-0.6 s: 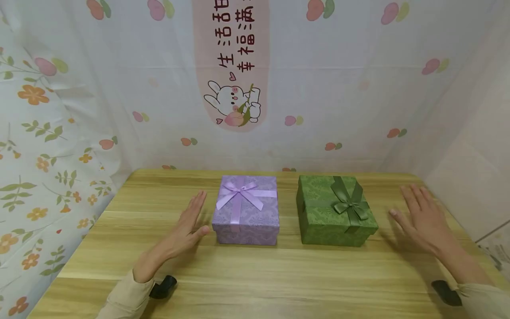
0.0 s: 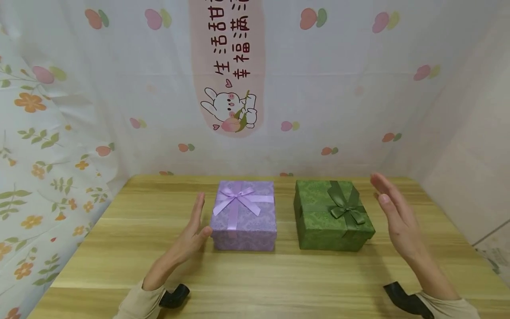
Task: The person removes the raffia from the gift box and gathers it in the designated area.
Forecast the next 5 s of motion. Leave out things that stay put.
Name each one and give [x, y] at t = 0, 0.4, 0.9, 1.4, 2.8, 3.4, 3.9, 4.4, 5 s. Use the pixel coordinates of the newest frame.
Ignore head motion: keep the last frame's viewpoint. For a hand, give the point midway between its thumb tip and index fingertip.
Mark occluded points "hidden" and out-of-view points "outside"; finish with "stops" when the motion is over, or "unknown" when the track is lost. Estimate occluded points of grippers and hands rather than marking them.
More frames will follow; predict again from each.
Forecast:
left hand: [207, 207] [216, 213] [226, 220] stops
right hand: [381, 185] [307, 195] [272, 220] [269, 223] [272, 222] stops

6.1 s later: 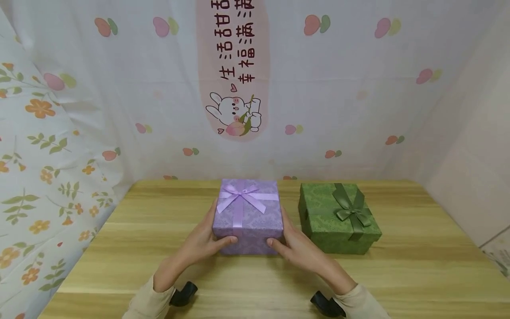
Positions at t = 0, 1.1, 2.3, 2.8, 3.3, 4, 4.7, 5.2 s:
purple gift box lid with bow: [249, 206] [248, 195] [251, 196] [249, 194] [243, 198] [249, 222] [253, 210] [254, 212]
left hand: [232, 217] [232, 214] [232, 225] [223, 220] [217, 211] [210, 217] [212, 201] [222, 211]
right hand: [275, 220] [272, 214] [281, 214] [297, 206] [296, 215] [297, 228] [295, 210] [294, 211]

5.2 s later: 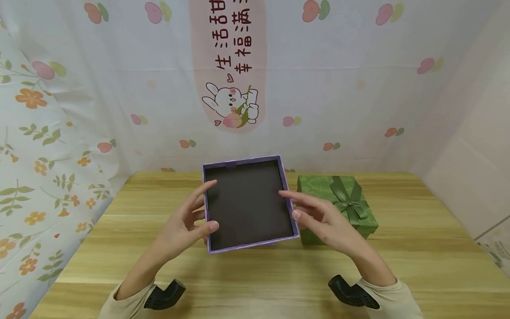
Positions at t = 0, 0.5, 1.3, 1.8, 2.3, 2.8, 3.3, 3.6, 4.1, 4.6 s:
purple gift box lid with bow: [249, 204] [231, 195] [186, 187] [168, 202] [176, 212] [182, 212] stops
left hand: [217, 203] [197, 191] [157, 182] [148, 189] [158, 201] [166, 208] [173, 217] [168, 214] [162, 209] [181, 204]
right hand: [290, 203] [289, 201] [276, 208] [275, 210] [275, 211] [275, 211] [288, 191] [277, 184] [268, 185] [268, 187]

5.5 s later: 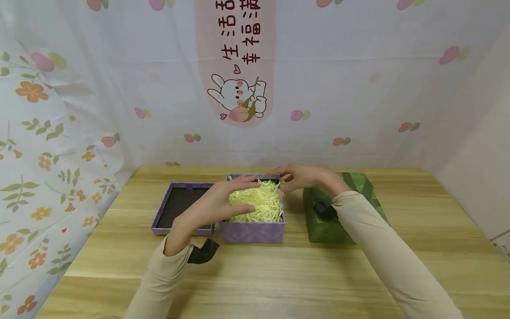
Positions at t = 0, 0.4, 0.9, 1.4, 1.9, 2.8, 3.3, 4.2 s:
left hand: [259, 198] [280, 207] [279, 209] [275, 210] [272, 211] [270, 208] [269, 206] [266, 190]

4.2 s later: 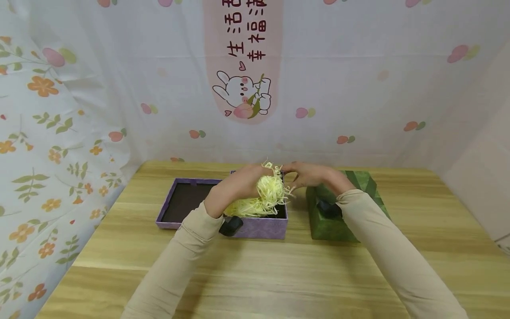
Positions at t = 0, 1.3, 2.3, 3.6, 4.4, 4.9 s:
bunch of yellow raffia: [257, 195] [239, 211] [255, 285] [251, 273] stops
left hand: [269, 186] [243, 203] [262, 284] [265, 268] [269, 269] [258, 258]
right hand: [283, 180] [280, 181] [279, 181] [280, 182] [280, 179] [310, 162]

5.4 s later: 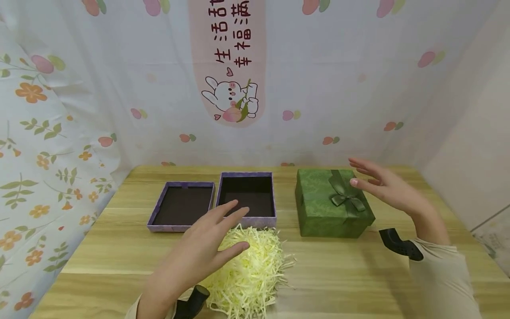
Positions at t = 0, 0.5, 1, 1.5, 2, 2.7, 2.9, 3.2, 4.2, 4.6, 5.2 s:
green gift box lid with bow: [334, 196] [334, 196] [333, 196] [331, 196] [331, 196] [331, 195] [331, 195] [331, 193] [333, 188] [333, 186] [335, 181]
left hand: [253, 228] [340, 191] [323, 197] [314, 207] [314, 207] [313, 205] [313, 204] [313, 202] [314, 198] [314, 195] [314, 190]
right hand: [353, 170] [367, 184] [358, 201] [355, 209] [355, 206] [355, 205] [354, 205] [353, 204] [355, 198] [358, 193] [359, 191]

